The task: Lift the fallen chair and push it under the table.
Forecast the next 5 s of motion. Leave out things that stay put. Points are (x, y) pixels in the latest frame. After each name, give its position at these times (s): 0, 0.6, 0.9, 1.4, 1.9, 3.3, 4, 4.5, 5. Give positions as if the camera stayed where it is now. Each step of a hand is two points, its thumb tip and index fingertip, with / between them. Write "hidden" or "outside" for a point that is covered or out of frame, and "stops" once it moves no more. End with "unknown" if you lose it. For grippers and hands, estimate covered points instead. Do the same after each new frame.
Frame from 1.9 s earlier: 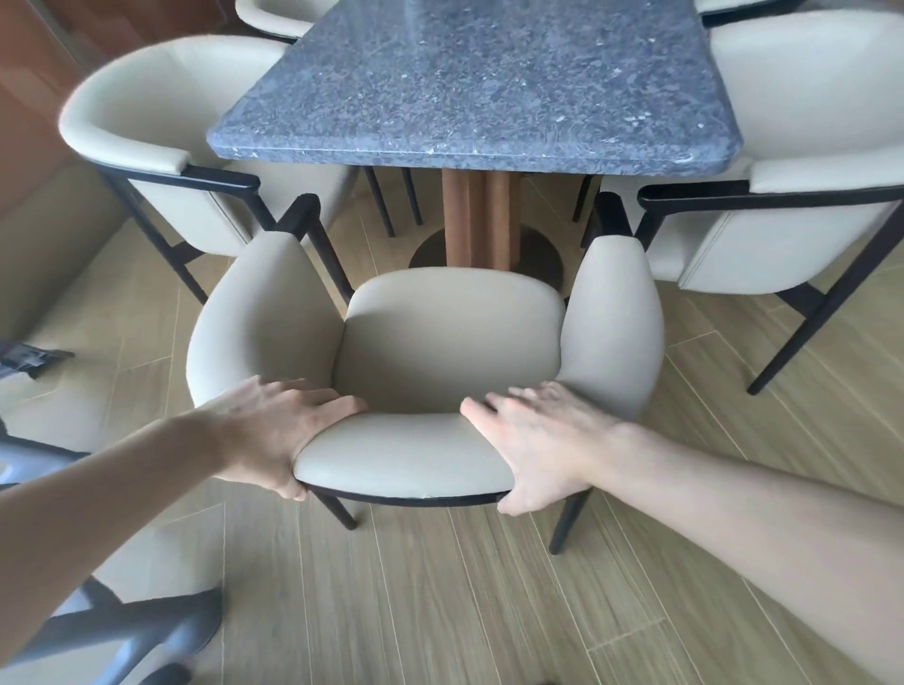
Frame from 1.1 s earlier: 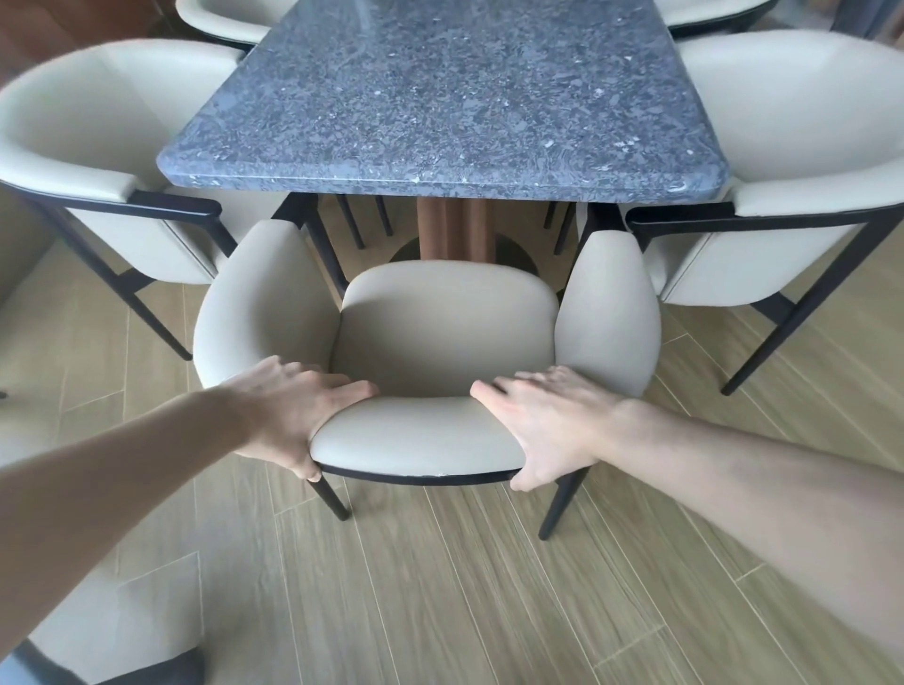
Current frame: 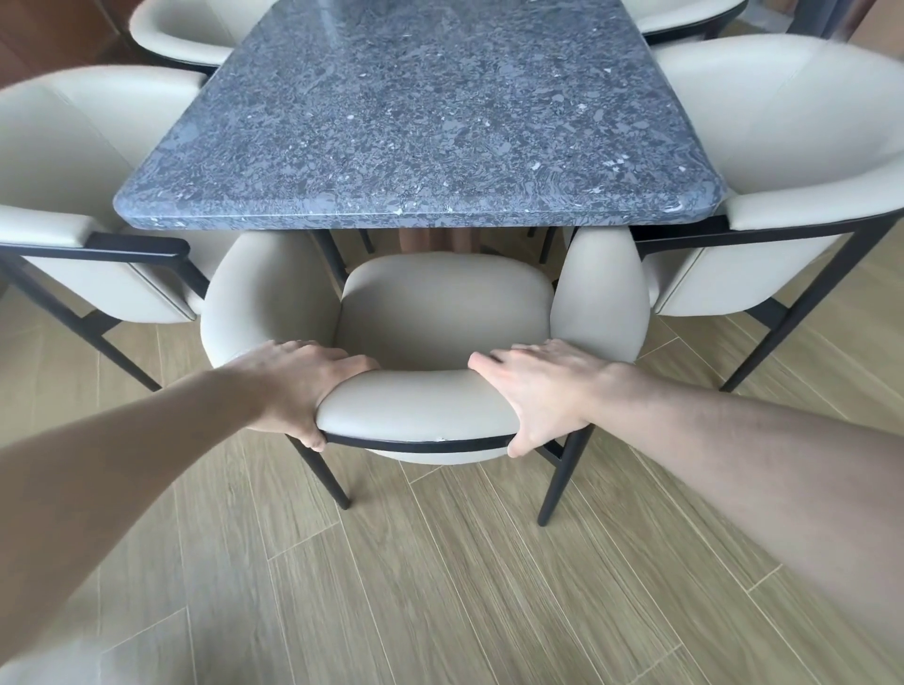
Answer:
left hand: (325, 451)/(380, 369) (333, 431)/(385, 352) (378, 434)/(393, 350) (401, 415)/(379, 353) (172, 403)/(152, 349) unknown
right hand: (513, 449)/(498, 378) (516, 434)/(491, 356) (524, 432)/(497, 354) (516, 413)/(490, 357) (270, 421)/(296, 341) unknown

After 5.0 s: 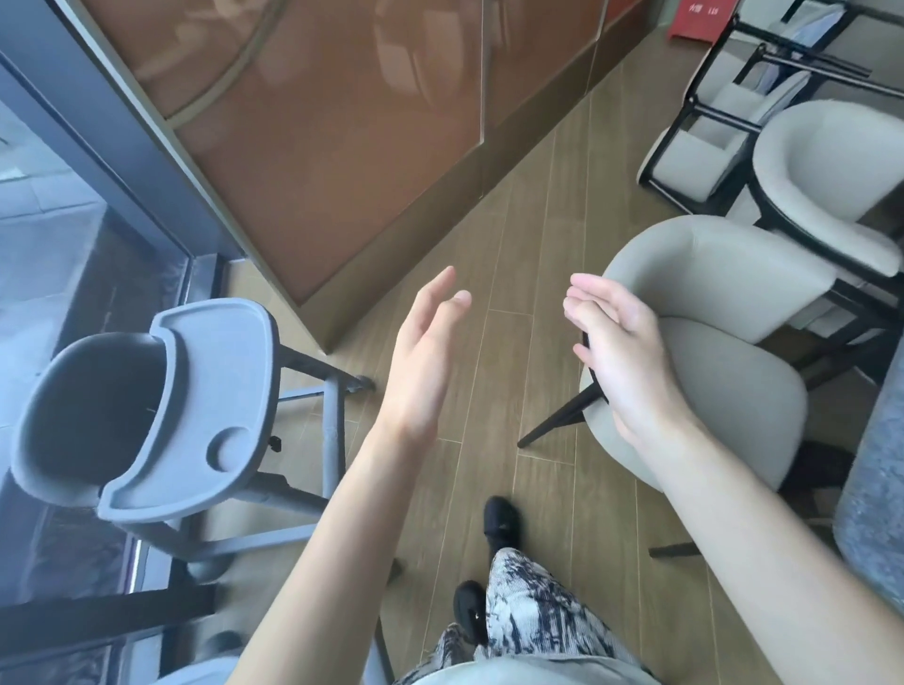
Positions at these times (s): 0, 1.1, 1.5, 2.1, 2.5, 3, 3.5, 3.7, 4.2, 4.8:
left hand: (466, 287)/(462, 255) (493, 9)/(493, 7) outside outside outside outside outside outside outside outside
right hand: (571, 293)/(568, 267) (549, 56)/(549, 41) outside outside outside outside outside outside outside outside

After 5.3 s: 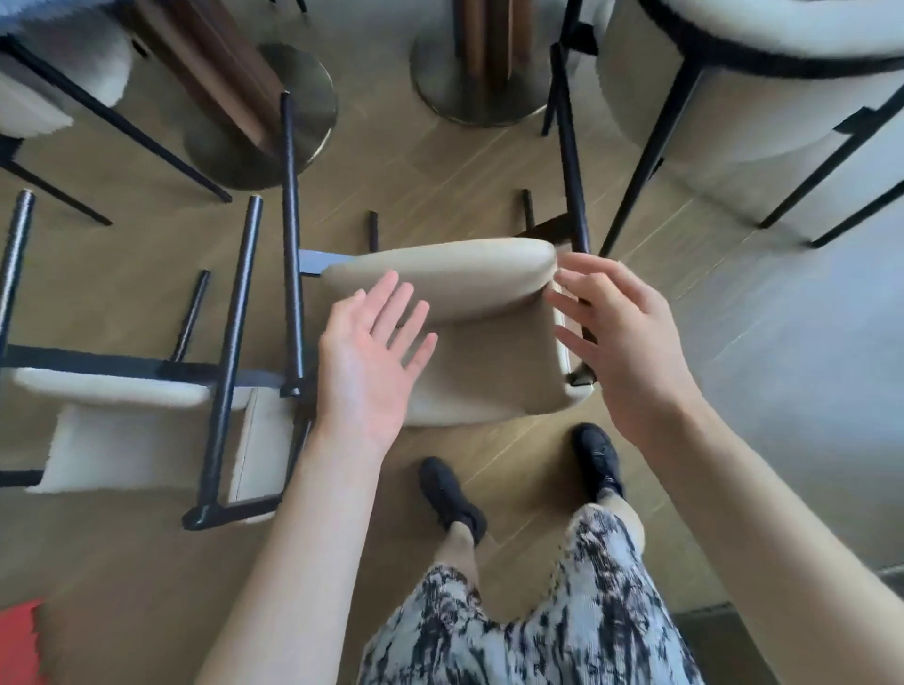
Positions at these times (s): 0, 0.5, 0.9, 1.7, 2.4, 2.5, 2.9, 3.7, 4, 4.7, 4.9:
cream armchair with black legs: (459, 322) (459, 322) (459, 322) (459, 322) (451, 367) (450, 365) (435, 338) (423, 257) (412, 239) (400, 164) (400, 154)
left hand: (360, 297)/(396, 275) (388, 374)/(408, 361) (406, 411)/(424, 402) (425, 414)/(424, 417) (420, 408)/(425, 410) (419, 409)/(425, 411) (410, 401)/(420, 409) (380, 323)/(394, 349) (372, 290)/(381, 320) (429, 289)/(410, 225) (403, 303)/(418, 232)
right hand: (571, 277)/(559, 253) (515, 377)/(508, 366) (506, 411)/(501, 412) (520, 404)/(527, 409) (513, 398)/(511, 401) (516, 397)/(514, 402) (520, 386)/(520, 399) (479, 408)/(471, 366) (498, 338)/(460, 304) (488, 285)/(474, 234) (489, 282)/(472, 230)

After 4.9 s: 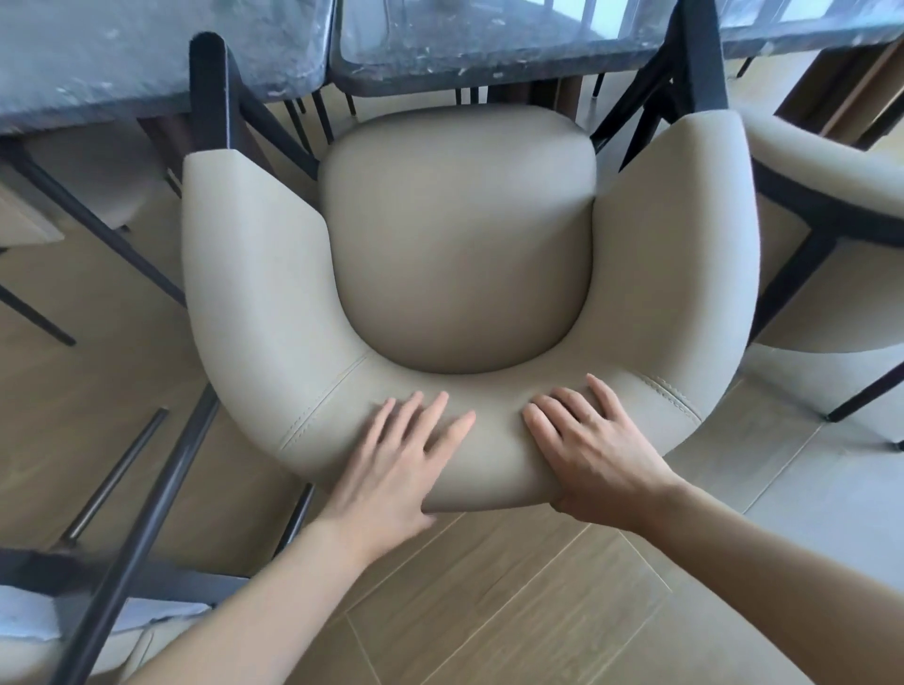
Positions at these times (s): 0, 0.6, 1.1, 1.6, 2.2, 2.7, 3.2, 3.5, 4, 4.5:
cream armchair with black legs: (463, 304) (465, 334) (467, 365) (464, 336) (468, 354) (466, 330) (474, 350) (481, 331) (479, 330) (487, 326)
left hand: (428, 521)/(465, 412) (405, 583)/(453, 465) (381, 639)/(439, 502) (411, 502)/(461, 387) (416, 540)/(460, 436) (416, 491)/(459, 386) (391, 519)/(453, 408) (401, 456)/(448, 361) (414, 302)/(411, 294) (312, 287)/(273, 225)
right hand: (572, 500)/(545, 415) (599, 560)/(564, 487) (607, 617)/(567, 528) (573, 519)/(538, 431) (598, 526)/(545, 446) (581, 491)/(542, 401) (579, 522)/(549, 443) (560, 474)/(541, 385) (591, 328)/(609, 311) (659, 251)/(746, 249)

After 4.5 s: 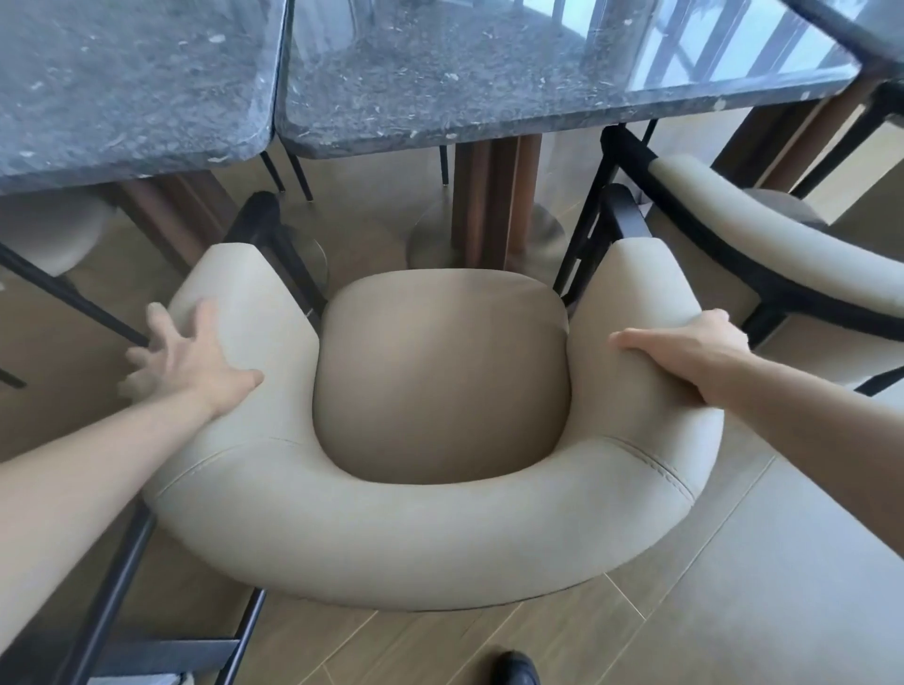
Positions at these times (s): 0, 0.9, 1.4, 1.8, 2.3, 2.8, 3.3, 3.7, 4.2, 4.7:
cream armchair with black legs: (442, 417) (413, 336) (421, 300) (426, 290) (424, 287) (417, 271) (422, 273) (430, 278) (449, 274) (498, 273)
left hand: (258, 378)/(213, 314) (241, 292)/(182, 234) (259, 253)/(205, 198) (265, 246)/(210, 193) (276, 273)/(269, 253) (379, 389)/(384, 304) (388, 393)/(382, 318) (402, 402)/(394, 325) (525, 386)/(483, 326) (553, 381)/(528, 307)
right hand: (614, 336)/(699, 327) (564, 247)/(614, 248) (564, 212)/(612, 218) (567, 203)/(615, 206) (536, 242)/(570, 226) (430, 390)/(425, 312) (442, 397)/(433, 318) (459, 404)/(448, 324) (523, 399)/(511, 301) (823, 306)/(789, 233)

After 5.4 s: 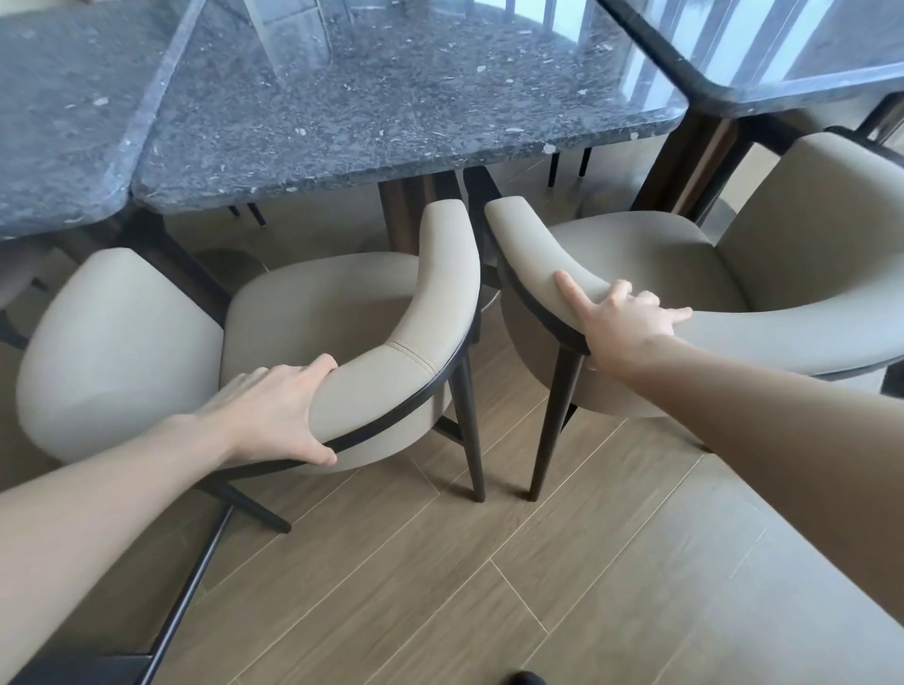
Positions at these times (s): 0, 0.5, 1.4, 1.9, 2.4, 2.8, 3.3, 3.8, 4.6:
cream armchair with black legs: (290, 353) (280, 351) (409, 283) (409, 283) (409, 283) hidden hidden hidden hidden
left hand: (335, 461)/(329, 388) (328, 467)/(316, 392) outside outside outside outside outside outside outside
right hand: (604, 344)/(567, 269) (362, 455)/(347, 365) outside/(7, 542) outside outside outside outside outside outside

